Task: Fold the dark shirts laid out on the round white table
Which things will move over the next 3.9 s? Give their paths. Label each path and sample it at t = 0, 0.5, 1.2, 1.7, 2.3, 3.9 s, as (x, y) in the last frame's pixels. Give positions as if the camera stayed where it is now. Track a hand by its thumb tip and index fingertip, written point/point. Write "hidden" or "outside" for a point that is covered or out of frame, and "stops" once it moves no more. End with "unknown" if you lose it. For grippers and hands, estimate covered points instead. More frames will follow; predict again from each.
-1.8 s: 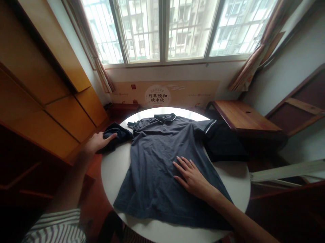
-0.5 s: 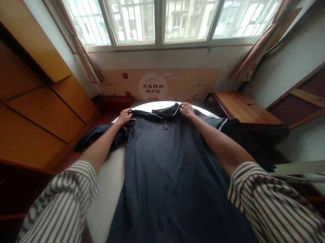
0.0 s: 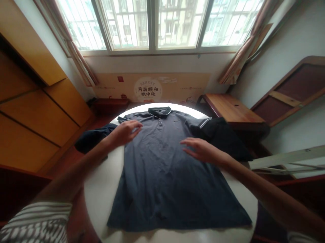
left hand: (140, 130)/(142, 129) (118, 218)/(138, 208) (91, 226)/(107, 222) (87, 228)/(84, 238) (105, 220)/(118, 217) unknown
right hand: (183, 148)/(178, 143) (226, 220)/(209, 209) (237, 240)/(219, 227) outside/(230, 232) (238, 231)/(228, 227) (192, 120)/(200, 116)

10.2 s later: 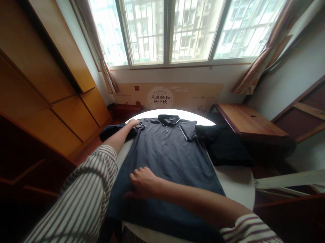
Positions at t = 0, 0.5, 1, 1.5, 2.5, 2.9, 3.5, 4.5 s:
right hand: (126, 196)/(134, 179) (123, 208)/(126, 203) (119, 240)/(114, 204) (120, 236)/(114, 204) (119, 235)/(115, 204) (119, 228)/(115, 205) (139, 193)/(140, 189) (180, 120)/(180, 120)

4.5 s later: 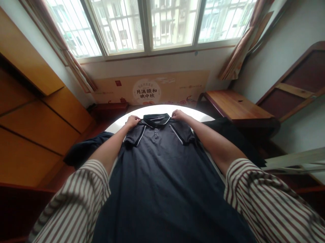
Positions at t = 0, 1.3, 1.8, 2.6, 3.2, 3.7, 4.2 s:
dark grey polo shirt with white trim: (160, 174) (161, 187) (164, 189) (163, 187) (164, 186) (163, 182) (164, 186)
left hand: (140, 120)/(140, 119) outside outside outside outside outside outside
right hand: (172, 118)/(172, 117) outside outside outside/(237, 241) unknown

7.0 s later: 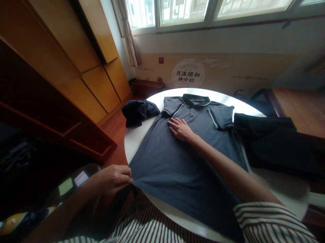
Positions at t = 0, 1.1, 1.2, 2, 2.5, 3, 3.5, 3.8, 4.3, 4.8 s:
left hand: (131, 182)/(131, 187) (181, 131)/(183, 123) (181, 132)/(183, 123) (182, 130)/(184, 123) (179, 129)/(184, 123) (179, 128)/(185, 123) (179, 128)/(184, 123) (179, 128)/(184, 123) (179, 128)/(184, 123) (167, 136)/(171, 128)
right hand: (169, 129)/(167, 122) (191, 137)/(190, 127) (194, 147)/(193, 134) (195, 137)/(191, 129) (175, 178)/(168, 160) (154, 167)/(152, 149) (174, 145)/(171, 136) (182, 159)/(180, 144) (153, 202)/(145, 186) (190, 141)/(188, 131)

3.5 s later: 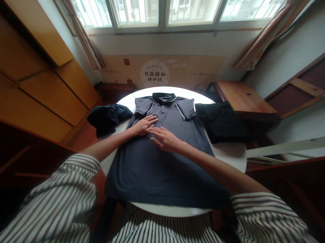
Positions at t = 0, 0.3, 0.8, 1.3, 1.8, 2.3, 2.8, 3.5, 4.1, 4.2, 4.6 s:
left hand: (154, 126)/(158, 120) (154, 126)/(158, 120) (154, 126)/(158, 120) (144, 136)/(147, 128) (146, 193)/(143, 193) (144, 197)/(142, 197) (160, 159)/(154, 160) (167, 128)/(172, 121) (144, 143)/(148, 133) (139, 147)/(143, 136) (128, 199)/(134, 185)
right hand: (151, 143)/(148, 135) (161, 154)/(157, 140) (140, 207)/(129, 194) (166, 136)/(163, 127) (168, 136)/(164, 127) (167, 136)/(165, 127) (161, 128)/(159, 121) (156, 190)/(143, 175) (177, 148)/(171, 137) (176, 148)/(171, 137) (154, 144)/(151, 133)

